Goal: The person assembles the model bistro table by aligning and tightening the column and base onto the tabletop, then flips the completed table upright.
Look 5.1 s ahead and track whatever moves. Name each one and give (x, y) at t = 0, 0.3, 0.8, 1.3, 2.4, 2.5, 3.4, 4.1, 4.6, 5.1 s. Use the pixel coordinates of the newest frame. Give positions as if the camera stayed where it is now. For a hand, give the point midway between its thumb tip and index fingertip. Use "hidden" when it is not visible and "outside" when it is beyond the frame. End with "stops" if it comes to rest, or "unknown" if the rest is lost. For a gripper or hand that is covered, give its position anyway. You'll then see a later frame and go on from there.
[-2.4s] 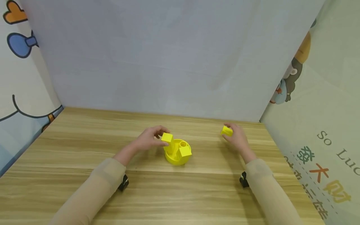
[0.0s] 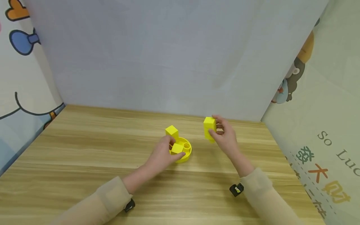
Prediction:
yellow square table leg: (210, 129) (203, 132) (194, 137) (189, 138) (188, 145) (188, 146) (189, 146) (190, 148) stops
left hand: (178, 147) (177, 147) (175, 144) (171, 139) stops
right hand: (206, 122) (201, 127) (193, 134) (189, 135) (187, 143) (187, 143) (189, 139) (189, 143) (186, 146) (183, 145)

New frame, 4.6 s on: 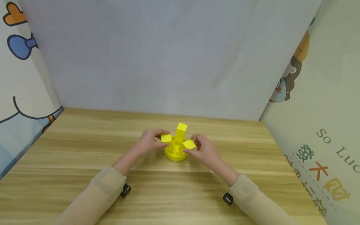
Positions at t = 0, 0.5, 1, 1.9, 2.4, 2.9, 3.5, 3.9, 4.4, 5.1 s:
right hand: (184, 144) (181, 142) (184, 143) (180, 144) (179, 142) (178, 139) (179, 138) (180, 139) (181, 137) (184, 139)

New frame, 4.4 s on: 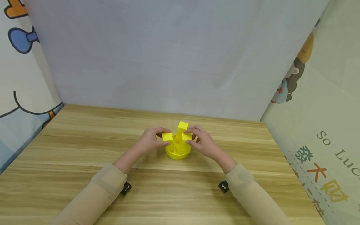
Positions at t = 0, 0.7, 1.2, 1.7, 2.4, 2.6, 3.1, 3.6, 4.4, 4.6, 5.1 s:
yellow square table leg: (186, 141) (188, 141) (188, 142) (190, 144) (188, 145) (188, 145) (187, 145) (187, 146) (187, 138) (190, 136) (194, 134)
left hand: (169, 136) (169, 136) (169, 136) (169, 136) (169, 136) (169, 136) (169, 136) (169, 136) (171, 128) (173, 126) (176, 124)
right hand: (183, 136) (185, 138) (186, 137) (186, 140) (185, 140) (185, 140) (186, 142) (187, 141) (189, 141) (187, 144) (187, 147)

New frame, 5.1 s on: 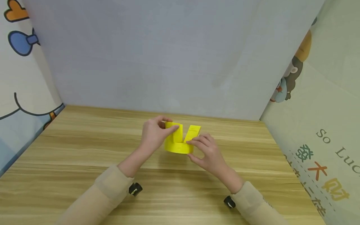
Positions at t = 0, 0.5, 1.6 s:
left hand: (174, 124) (173, 123) (174, 148)
right hand: (185, 147) (190, 144) (193, 135)

